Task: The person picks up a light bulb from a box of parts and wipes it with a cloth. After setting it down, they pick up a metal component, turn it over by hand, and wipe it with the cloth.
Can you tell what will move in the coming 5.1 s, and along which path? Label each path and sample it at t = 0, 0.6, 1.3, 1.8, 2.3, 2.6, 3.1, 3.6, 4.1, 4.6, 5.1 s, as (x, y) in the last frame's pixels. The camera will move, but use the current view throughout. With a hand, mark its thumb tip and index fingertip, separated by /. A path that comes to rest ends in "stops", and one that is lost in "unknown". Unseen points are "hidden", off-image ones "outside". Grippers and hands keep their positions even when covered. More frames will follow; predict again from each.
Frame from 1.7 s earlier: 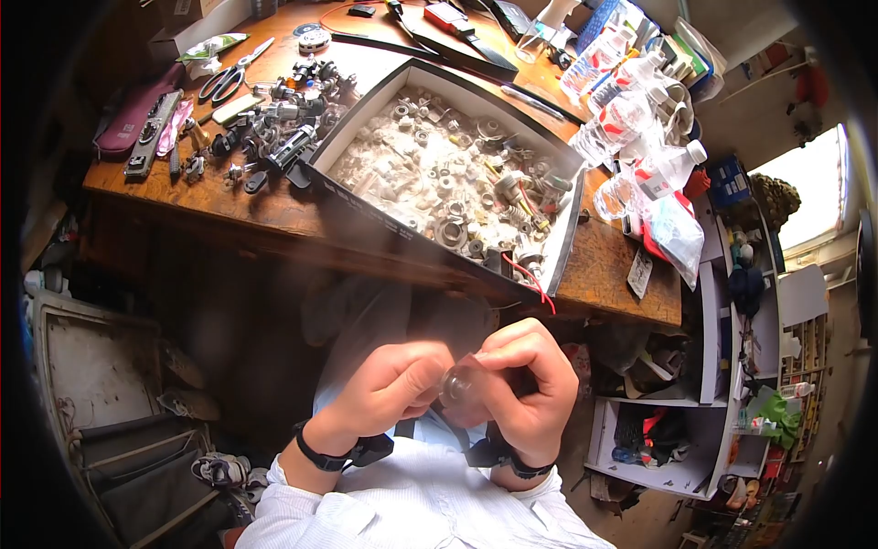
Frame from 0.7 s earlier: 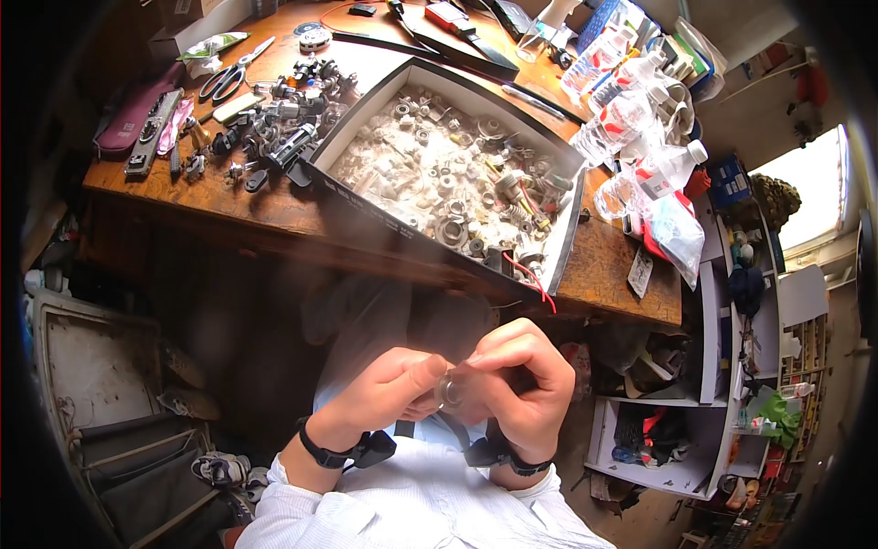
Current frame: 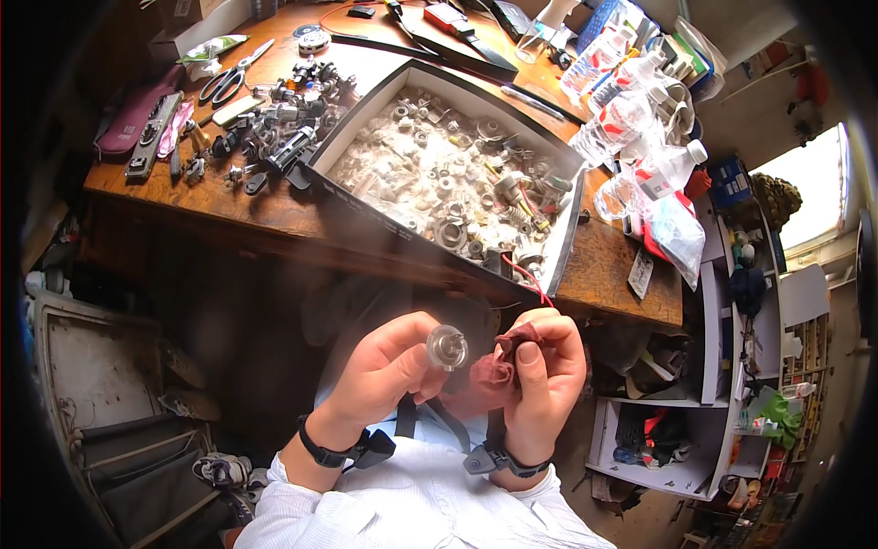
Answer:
halogen light bulb with metal base: (446, 347) (468, 357) (456, 360) (454, 361) (460, 363) (468, 379) (465, 370) (468, 373) (472, 376) (466, 377) (458, 372)
dark red cloth: (494, 371) (498, 347) (491, 348) (483, 355) (488, 355) (486, 358) (483, 345) (482, 354) (499, 364) (471, 401) (466, 402)
left hand: (423, 349)/(444, 352) (459, 375)/(446, 334) (445, 375)/(451, 336) (452, 374)/(450, 335) (456, 378)/(457, 334) (468, 390)/(464, 348) (464, 380)/(464, 335) (464, 383)/(463, 344) (458, 382)/(466, 350) (463, 389)/(467, 356) (454, 388)/(453, 350)
right hand: (521, 346)/(525, 334) (484, 347)/(493, 330) (476, 356)/(492, 340) (464, 357)/(486, 355) (473, 361)/(491, 352) (472, 364)/(491, 356) (468, 357)/(487, 352) (481, 358)/(499, 350) (487, 361)/(503, 354) (474, 365)/(488, 354) (469, 369)/(480, 357)

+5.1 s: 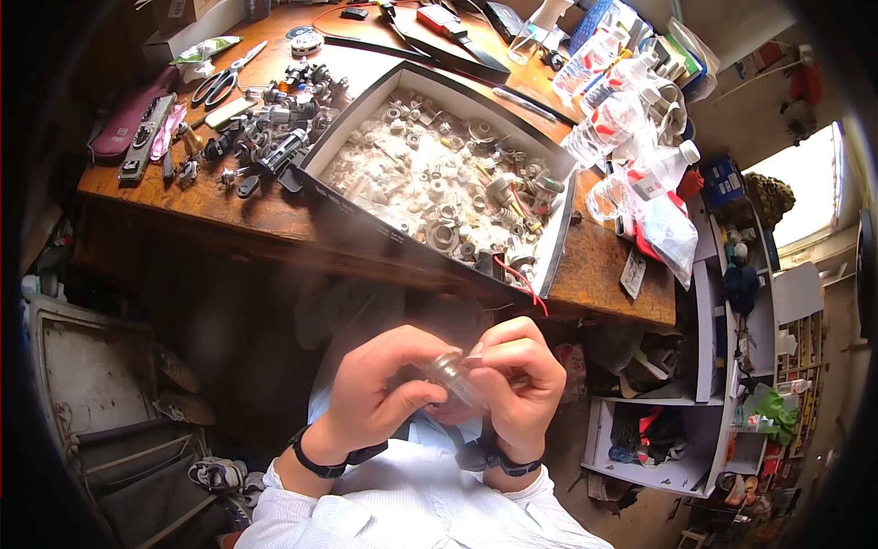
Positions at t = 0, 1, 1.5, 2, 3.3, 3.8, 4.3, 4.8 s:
halogen light bulb with metal base: (451, 373) (470, 344) (440, 349) (441, 357) (458, 356) (451, 353) (449, 351) (428, 333)
dark red cloth: (460, 404) (509, 381) (446, 396) (452, 402) (467, 411) (453, 405) (465, 403) (498, 336)
left hand: (447, 390)/(446, 352) (452, 376)/(447, 324) (428, 368)/(427, 337) (433, 378)/(427, 349) (445, 369)/(449, 339) (441, 373)/(446, 344) (446, 374)/(457, 331) (414, 352)/(440, 319)
right hand: (462, 371)/(473, 358) (461, 365)/(484, 354) (447, 366)/(452, 355) (445, 375)/(452, 364) (465, 364)/(481, 351) (459, 365)/(448, 359) (466, 349)/(460, 348) (513, 330)/(528, 287)

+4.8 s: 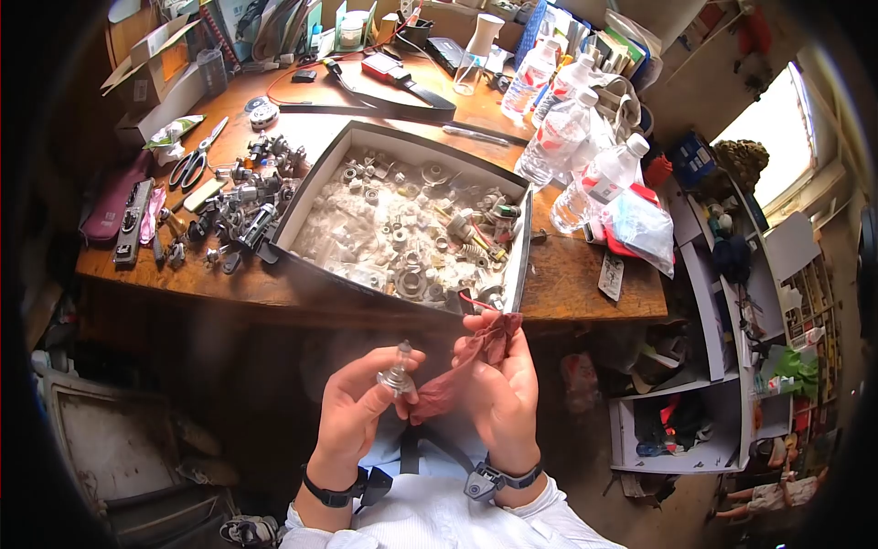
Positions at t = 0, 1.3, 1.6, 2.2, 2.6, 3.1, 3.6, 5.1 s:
halogen light bulb with metal base: (397, 375) (404, 395) (403, 386) (411, 394) (399, 406) (411, 404) (432, 423) (413, 406)
dark red cloth: (462, 368) (430, 388) (430, 391) (431, 373) (429, 404) (469, 420) (480, 422) (463, 424)
left hand: (385, 392)/(408, 361) (378, 411)/(420, 388) (383, 399)/(426, 375) (419, 414)/(415, 377) (386, 431)/(409, 388) (409, 415)/(390, 377) (424, 423)/(421, 393) (407, 420)/(412, 379)
right hand: (477, 360)/(486, 318) (445, 404)/(451, 387) (455, 395)/(466, 379) (418, 418)/(416, 405) (426, 406)/(424, 399) (431, 401)/(442, 390) (436, 408)/(450, 394) (447, 404)/(458, 390)

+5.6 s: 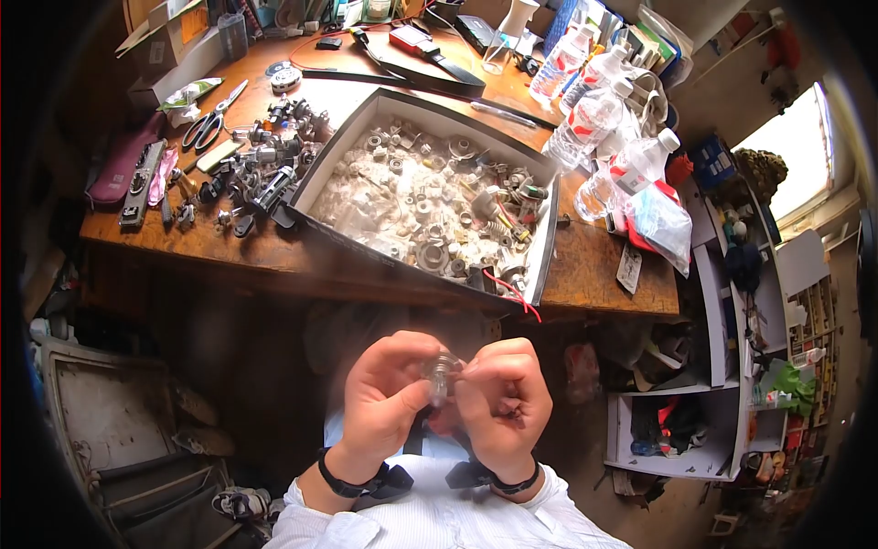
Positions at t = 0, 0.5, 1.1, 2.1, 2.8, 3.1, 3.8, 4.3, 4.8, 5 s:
halogen light bulb with metal base: (440, 376) (456, 387) (450, 398) (432, 396) (434, 387) (433, 385) (406, 376) (407, 364) (420, 365) (418, 368)
dark red cloth: (480, 406) (462, 410) (466, 422) (468, 411) (498, 399) (497, 411) (439, 346) (435, 358) (446, 333) (438, 355)
left hand: (432, 393)/(431, 350) (444, 391)/(461, 352) (440, 394)/(453, 363) (420, 394)/(424, 373) (421, 386)/(418, 365) (423, 384)/(419, 365) (393, 371)/(397, 361) (385, 361)/(393, 349) (424, 377)/(419, 331) (418, 386)/(414, 341)
right hand: (461, 382)/(474, 370) (468, 376)/(476, 365) (464, 395)/(467, 381) (450, 388)/(459, 374) (452, 373)/(458, 357) (450, 375)/(456, 359) (428, 383)/(427, 362) (413, 385)/(429, 361) (430, 371)/(434, 343) (425, 379)/(438, 358)

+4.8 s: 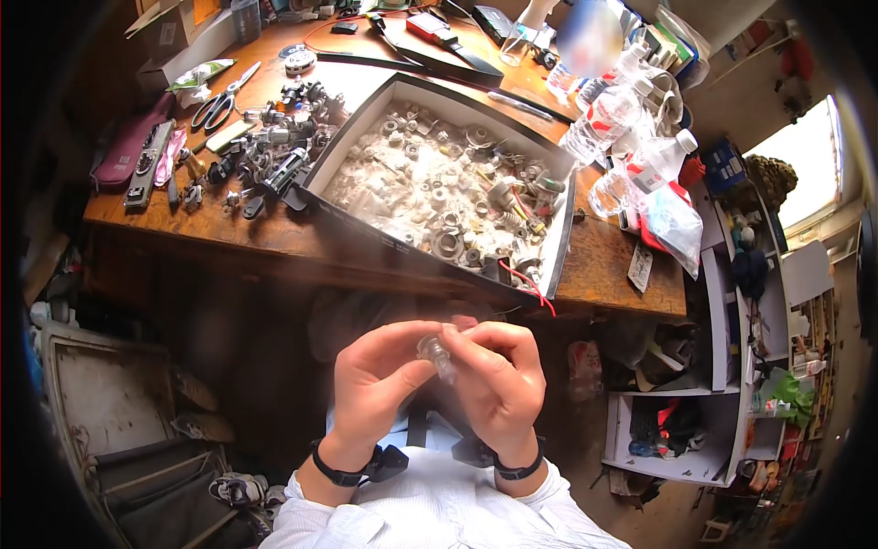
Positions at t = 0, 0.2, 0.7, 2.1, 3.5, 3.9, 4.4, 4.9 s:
halogen light bulb with metal base: (436, 355) (434, 359) (435, 354) (452, 371) (451, 360) (465, 377) stops
dark red cloth: (464, 324) (455, 346) (461, 333) (484, 343) (514, 392) (525, 378) (523, 378) (525, 386)
left hand: (440, 368)/(436, 321) (434, 378)/(431, 331) (444, 372)/(417, 337) (447, 388)/(448, 351) (454, 395)/(453, 368) (466, 395)/(467, 353) (461, 389)/(458, 348) (467, 392)/(469, 342)
right hand: (445, 363)/(452, 333) (440, 371)/(455, 349) (452, 356)/(456, 336) (472, 377)/(476, 369) (471, 375)/(472, 358) (484, 367)/(485, 354) stops

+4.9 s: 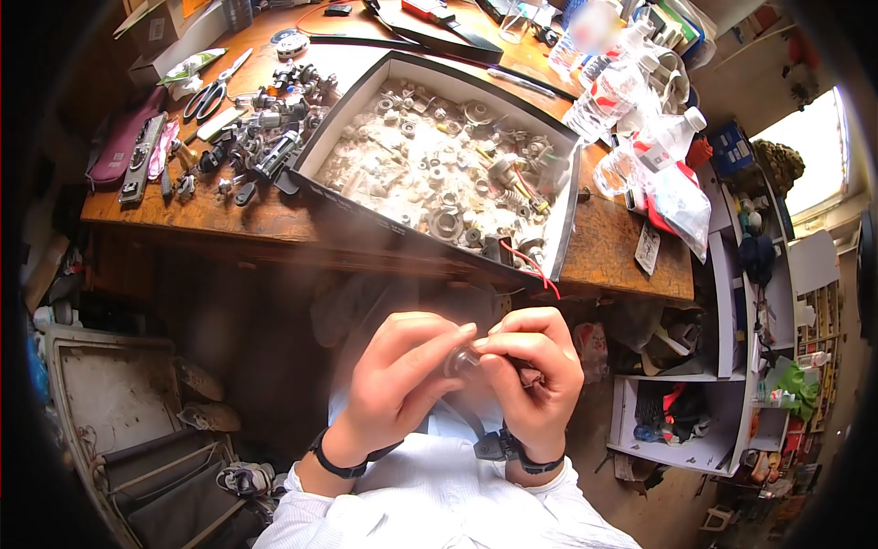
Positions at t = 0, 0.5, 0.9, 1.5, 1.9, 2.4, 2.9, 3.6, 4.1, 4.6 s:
halogen light bulb with metal base: (462, 362) (468, 368) (461, 371) (446, 385) (445, 388) (439, 371) (459, 370) (450, 387) (438, 340) (436, 354)
dark red cloth: (527, 376) (524, 379) (520, 370) (500, 378) (502, 375) (495, 384) (521, 379) (510, 382) (506, 363) (499, 388)
left hand: (465, 382)/(466, 329) (465, 388)/(468, 344) (467, 396)/(470, 327) (434, 364)/(444, 371) (445, 350)/(445, 378) (409, 347)/(451, 361) (459, 390)/(459, 351) (437, 348)/(466, 377) (410, 336)/(448, 328) (438, 378)/(428, 336)
right hand: (482, 354)/(485, 342) (483, 355)/(480, 346) (476, 353)/(474, 342) (460, 367)/(491, 339) (459, 366)/(490, 339) (471, 371)/(471, 355) (483, 364)/(485, 353) (464, 368)/(482, 358) (506, 345)/(518, 332) (453, 369)/(456, 354)

